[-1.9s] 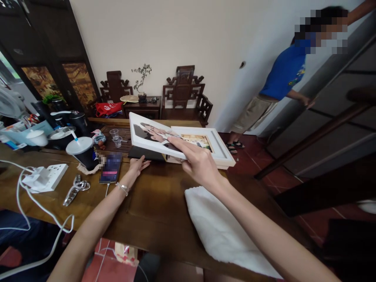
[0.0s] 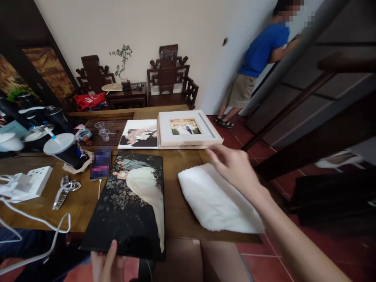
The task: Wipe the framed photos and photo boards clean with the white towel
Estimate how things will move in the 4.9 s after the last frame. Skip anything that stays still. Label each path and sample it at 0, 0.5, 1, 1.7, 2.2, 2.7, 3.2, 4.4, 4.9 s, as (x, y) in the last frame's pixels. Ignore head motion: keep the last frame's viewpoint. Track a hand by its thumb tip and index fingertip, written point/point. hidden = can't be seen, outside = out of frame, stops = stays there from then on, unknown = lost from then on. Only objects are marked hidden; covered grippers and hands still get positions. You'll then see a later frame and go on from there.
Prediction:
large dark wedding photo board: (131, 201) hidden hidden (135, 206) (152, 203) (172, 202) (177, 190) (181, 187) (179, 184)
white towel: (216, 200) (213, 196) (229, 202) (243, 199) (309, 210) (326, 199) (262, 176) (226, 177) (232, 210)
right hand: (207, 153)/(202, 156) (215, 179)/(224, 183) (241, 193)/(258, 178) (222, 217)/(217, 213) (299, 201)/(310, 199) (311, 189)/(316, 176) (262, 202)/(242, 202) (213, 186)/(196, 174) (231, 230)/(206, 222)

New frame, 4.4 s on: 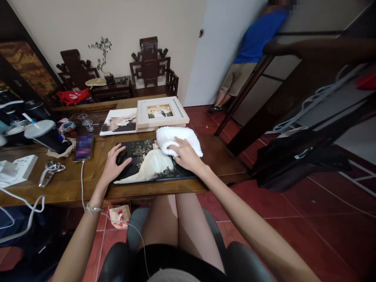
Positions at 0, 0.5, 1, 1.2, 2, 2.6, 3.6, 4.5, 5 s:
white towel: (179, 142) (179, 162) (180, 155) (185, 179) (186, 176) (181, 160) (183, 176) (161, 154) (158, 173)
right hand: (177, 155)/(165, 148) (185, 182)/(168, 180) (180, 173)/(167, 171) (193, 200)/(176, 201) (194, 197)/(180, 199) (184, 179)/(173, 178) (190, 199)/(178, 200) (160, 172)/(149, 169) (157, 194)/(145, 190)

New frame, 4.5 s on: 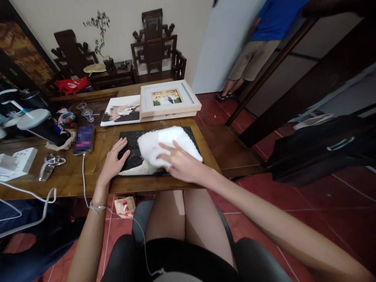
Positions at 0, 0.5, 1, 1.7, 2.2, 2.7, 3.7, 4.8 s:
white towel: (169, 146) (165, 167) (158, 130) (176, 140) (173, 153) (176, 143) (182, 127) (189, 137)
right hand: (168, 166)/(155, 162) (165, 191)/(151, 187) (149, 142)/(142, 136) (164, 155)/(157, 148) (173, 172)/(162, 170) unknown

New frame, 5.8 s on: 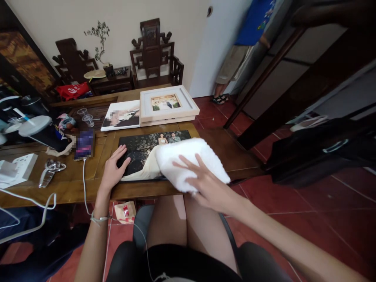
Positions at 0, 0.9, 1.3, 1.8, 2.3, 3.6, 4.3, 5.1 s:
white towel: (190, 163) (186, 172) (178, 133) (179, 169) (170, 140) (158, 133) (173, 151) (197, 159)
right hand: (195, 188)/(183, 188) (194, 199)/(182, 199) (170, 144)/(165, 144) (183, 193)/(168, 192) (165, 158)/(155, 155) (151, 151)/(146, 146) (169, 169)/(158, 165) (195, 176)/(186, 177)

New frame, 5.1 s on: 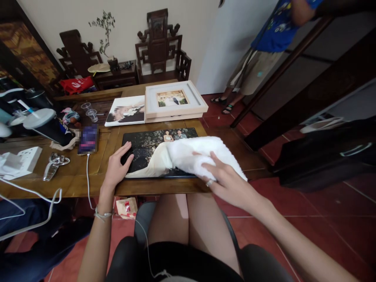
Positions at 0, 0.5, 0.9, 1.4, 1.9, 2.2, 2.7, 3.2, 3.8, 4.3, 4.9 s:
white towel: (204, 157) (198, 143) (194, 133) (190, 141) (192, 149) (191, 162) (195, 149) (189, 131) (203, 157) (192, 150) (187, 129)

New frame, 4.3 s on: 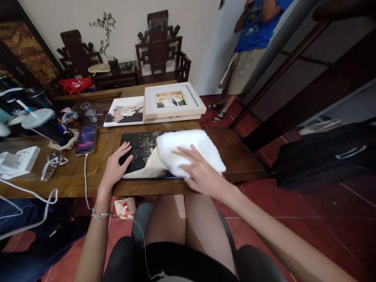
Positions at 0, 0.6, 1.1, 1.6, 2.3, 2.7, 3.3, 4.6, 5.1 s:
white towel: (189, 152) (184, 130) (194, 165) (192, 142) (188, 129) (202, 175) (188, 138) (188, 152) (195, 159)
right hand: (187, 175)/(177, 174) (182, 144)/(173, 144) (205, 191)/(194, 195) (190, 161)/(181, 161) (184, 140)/(181, 143) (215, 201)/(202, 206) (183, 155)/(176, 155) (191, 171)/(185, 174) (196, 183)/(187, 183)

